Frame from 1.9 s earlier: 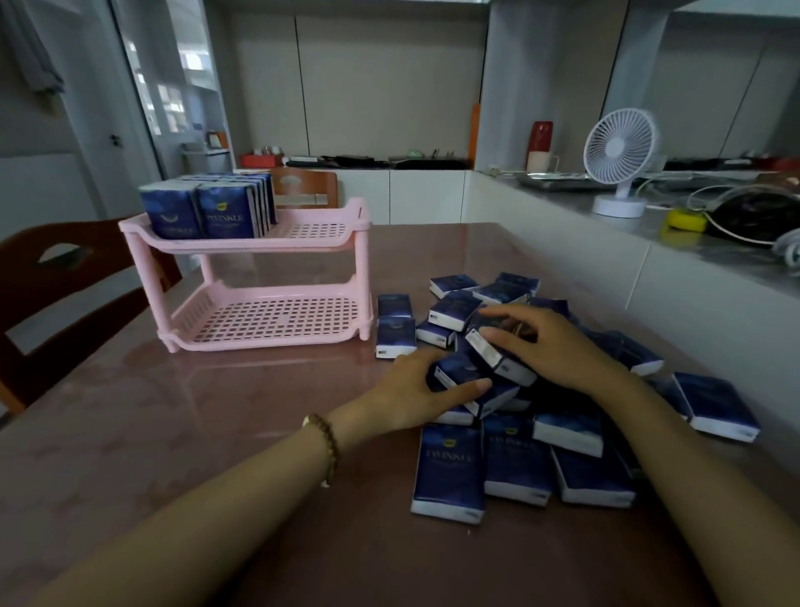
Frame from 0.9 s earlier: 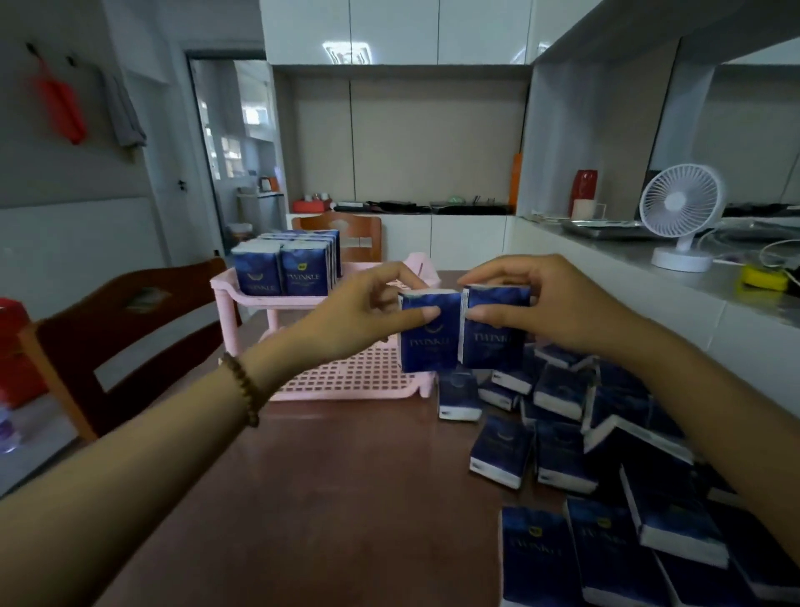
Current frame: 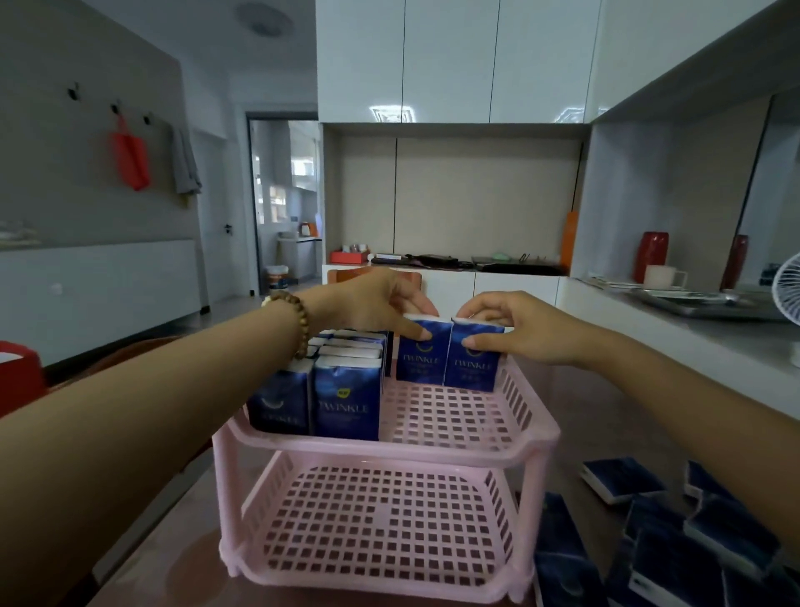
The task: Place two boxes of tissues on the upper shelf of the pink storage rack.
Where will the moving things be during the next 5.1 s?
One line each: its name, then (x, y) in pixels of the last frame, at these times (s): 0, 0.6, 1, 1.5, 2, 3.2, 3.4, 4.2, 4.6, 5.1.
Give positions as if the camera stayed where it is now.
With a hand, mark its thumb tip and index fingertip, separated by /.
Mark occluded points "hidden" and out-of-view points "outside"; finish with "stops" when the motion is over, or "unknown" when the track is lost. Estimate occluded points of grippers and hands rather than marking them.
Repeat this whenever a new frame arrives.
blue tissue pack: (422, 352) (414, 353) (413, 352) (416, 357) (412, 354) (420, 377) stops
blue tissue pack: (474, 355) (460, 355) (460, 355) (462, 357) (460, 357) (472, 382) stops
blue tissue pack: outside outside outside outside outside outside outside outside outside (573, 513)
blue tissue pack: outside outside outside outside outside outside outside outside outside (750, 544)
left hand: (427, 330)/(436, 319) (420, 334)/(426, 327) (404, 288)/(391, 312) (413, 327)/(411, 325) (408, 324)/(407, 325) outside outside outside outside (579, 481)/(590, 464)
right hand: (463, 339)/(456, 323) (436, 345)/(428, 327) (429, 335)/(429, 332) (426, 340)/(418, 330) (424, 341)/(424, 333) outside outside outside outside (729, 478)/(670, 416)

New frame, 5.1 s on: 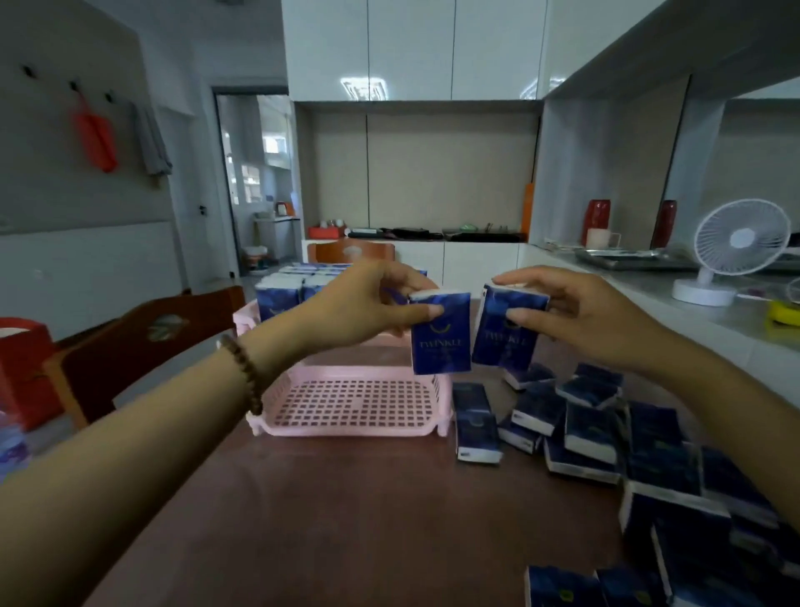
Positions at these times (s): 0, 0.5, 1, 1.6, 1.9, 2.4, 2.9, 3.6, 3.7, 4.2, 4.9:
blue tissue pack: (440, 332) (384, 258) (378, 283) (370, 293) stops
blue tissue pack: (509, 328) (430, 258) (412, 283) (405, 290) stops
blue tissue pack: (562, 588) (562, 588) (562, 588) (562, 588) (562, 588) (562, 588) (562, 588) (466, 549) (420, 531) (359, 509) (373, 456)
blue tissue pack: (700, 566) (700, 566) (700, 566) (700, 566) (700, 566) (700, 566) (695, 567) (563, 544) (506, 520) (445, 486) (465, 431)
blue tissue pack: (629, 588) (629, 588) (629, 588) (629, 588) (629, 588) (629, 588) (629, 588) (519, 557) (469, 534) (421, 505) (421, 505)
blue tissue pack: outside outside outside outside outside outside outside outside (533, 588) (479, 524) (479, 524)
blue tissue pack: hidden hidden hidden hidden hidden hidden hidden (534, 494) (485, 474) (432, 455) (432, 455)
blue tissue pack: hidden hidden hidden hidden hidden hidden outside (741, 584) (674, 565) stops
left hand: (436, 308)/(444, 303) (379, 236)/(380, 230) (373, 262)/(371, 260) (370, 272)/(370, 261) (371, 264)/(369, 257) (441, 363)/(448, 327) (596, 605)/(585, 497) outside/(526, 528) (473, 581)/(490, 518) (388, 504)/(390, 474) (368, 455)/(375, 427)
right hand: (513, 308)/(490, 282) (431, 245)/(430, 230) (411, 273)/(413, 262) (404, 278)/(410, 259) (408, 277)/(410, 257) (491, 382)/(472, 340) (666, 576)/(618, 507) (534, 578)/(514, 508) (476, 552)/(465, 490) (444, 507)/(451, 446) (464, 472)/(471, 446)

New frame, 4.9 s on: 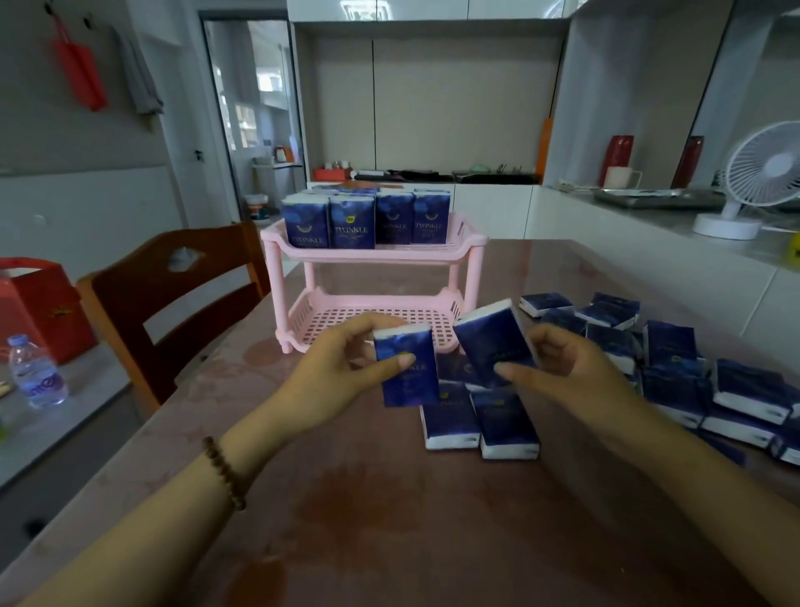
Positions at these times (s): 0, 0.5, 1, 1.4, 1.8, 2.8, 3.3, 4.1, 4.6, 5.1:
blue tissue pack: (406, 365) (406, 172) (400, 205) (394, 219) (393, 221) (398, 218) (398, 218) hidden hidden hidden
blue tissue pack: (495, 343) (483, 184) (445, 197) (432, 215) (431, 217) (436, 218) (436, 218) hidden hidden hidden
blue tissue pack: (449, 417) (449, 417) (449, 417) hidden hidden (445, 419) (447, 417) (427, 221) (404, 201) (397, 215)
blue tissue pack: (505, 423) (505, 423) hidden hidden hidden (504, 425) (503, 420) (487, 221) (447, 208) (436, 217)
left hand: (406, 358)/(411, 335) (401, 149)/(402, 131) (399, 184)/(393, 176) (392, 200)/(391, 190) (392, 196)/(392, 184) (450, 401)/(434, 379) (456, 415)/(435, 385) (426, 195)/(431, 184) (406, 174)/(400, 174) (400, 191)/(394, 188)
right hand: (499, 372)/(504, 352) (490, 181)/(494, 164) (445, 186)/(446, 173) (431, 204)/(431, 193) (431, 208)/(432, 189) (499, 400)/(493, 382) (492, 425)/(482, 386) (499, 193)/(487, 175) (452, 185)/(451, 172) (442, 200)/(440, 189)

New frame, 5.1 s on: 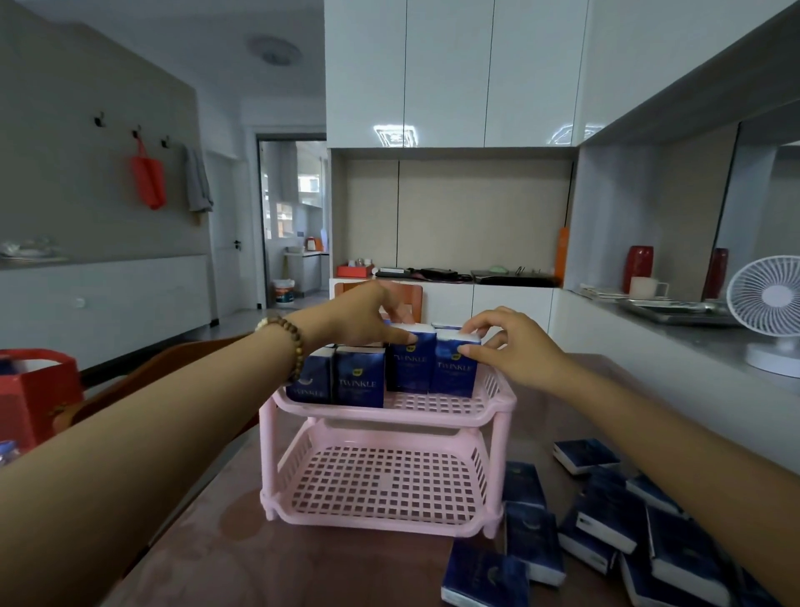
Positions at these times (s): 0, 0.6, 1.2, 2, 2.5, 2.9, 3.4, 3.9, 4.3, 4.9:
blue tissue pack: (411, 358) (407, 371) (411, 392) (411, 392) (411, 392) (411, 392) (411, 392) (411, 392) (411, 392) hidden
blue tissue pack: (455, 363) (451, 372) (455, 391) (455, 391) (455, 391) (455, 391) (455, 391) (455, 391) (455, 391) hidden
blue tissue pack: (485, 576) (485, 576) (485, 576) (490, 600) outside (456, 604) (441, 577) (432, 356) (412, 339) (407, 376)
blue tissue pack: (534, 542) (534, 542) (534, 542) (527, 543) (544, 579) (549, 589) outside (532, 388) (472, 353) (453, 377)
left hand: (415, 335)/(409, 328) (413, 342)/(412, 331) (449, 397)/(450, 369) outside/(460, 577) outside/(450, 599) outside/(485, 590) (449, 582)/(440, 523) (438, 347)/(431, 307) (412, 321)/(420, 311) (407, 358)/(412, 344)
right hand: (462, 345)/(460, 332) (456, 358)/(456, 336) (497, 405)/(495, 367) (524, 561)/(529, 569) (555, 583)/(542, 581) outside/(529, 527) (540, 595)/(530, 542) (530, 374)/(524, 336) (466, 341)/(460, 314) (447, 366)/(441, 341)

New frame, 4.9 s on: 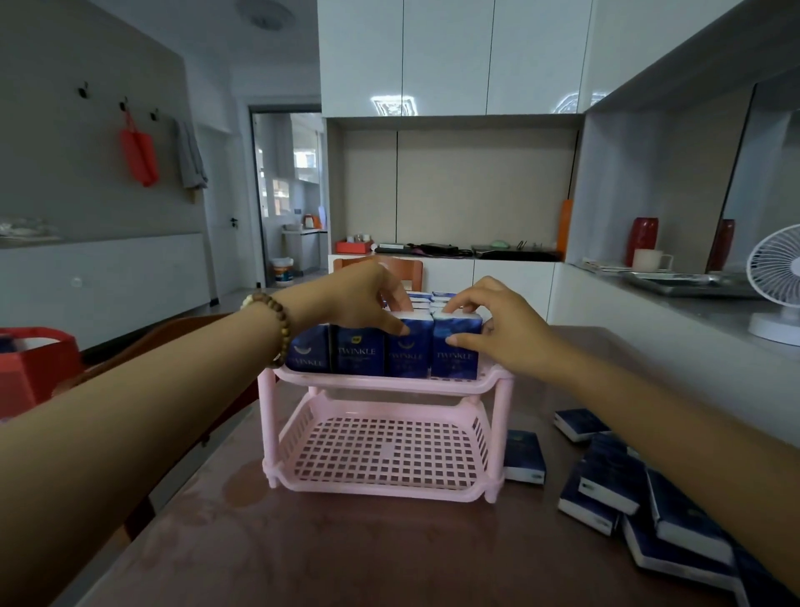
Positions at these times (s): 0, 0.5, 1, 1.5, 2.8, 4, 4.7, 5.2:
blue tissue pack: (614, 476) (614, 476) (614, 476) (621, 478) (441, 417) (412, 341) stops
blue tissue pack: (688, 517) (688, 517) (688, 517) (690, 516) (527, 419) (462, 339) (458, 347) (460, 347)
left hand: (408, 326)/(412, 313) (419, 324)/(419, 291) (593, 427)/(590, 373) (642, 465)/(601, 439) (446, 414)/(444, 383) (410, 329)/(412, 307) (383, 343)/(382, 300) (394, 345)/(393, 291)
right hand: (449, 335)/(442, 309) (460, 336)/(455, 294) (656, 438)/(633, 399) (711, 516)/(683, 478) (525, 460)/(510, 409) (466, 319)/(464, 298) (436, 348)/(424, 307) (473, 351)/(461, 297)

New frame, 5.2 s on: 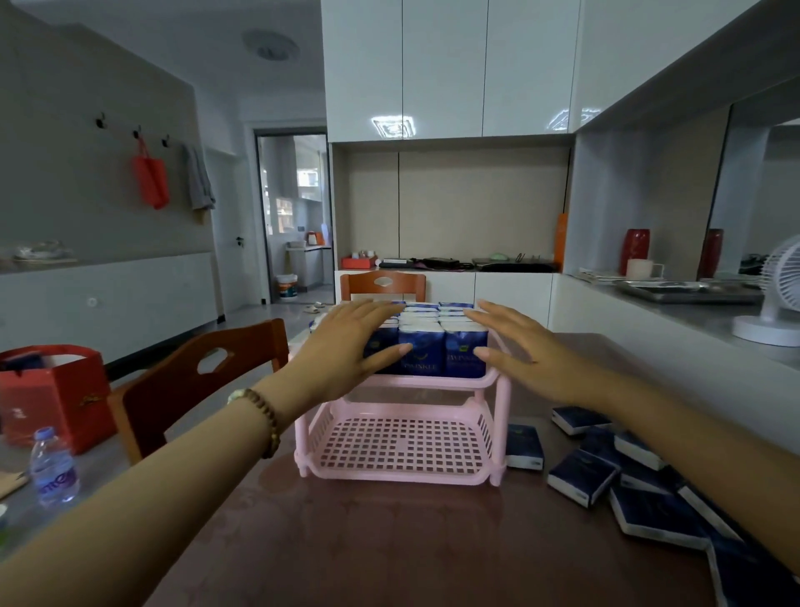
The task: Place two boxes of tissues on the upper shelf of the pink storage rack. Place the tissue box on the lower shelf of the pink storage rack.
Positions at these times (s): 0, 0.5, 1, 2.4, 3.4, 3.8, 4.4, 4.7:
pair of blue tissue packs: hidden hidden hidden (474, 585) (410, 378) (404, 402) (332, 506) (334, 515)
left hand: (410, 345)/(407, 301) (615, 483)/(601, 416) outside/(720, 503) outside/(462, 559) (343, 380)/(336, 322) (346, 373)/(344, 323) (315, 510)/(320, 477) (313, 530)/(320, 483)
right hand: (476, 349)/(464, 305) (687, 465)/(654, 418) outside (492, 595)/(484, 541) (416, 381)/(418, 361) (408, 408)/(407, 383) (338, 513)/(341, 459) (339, 527)/(338, 481)

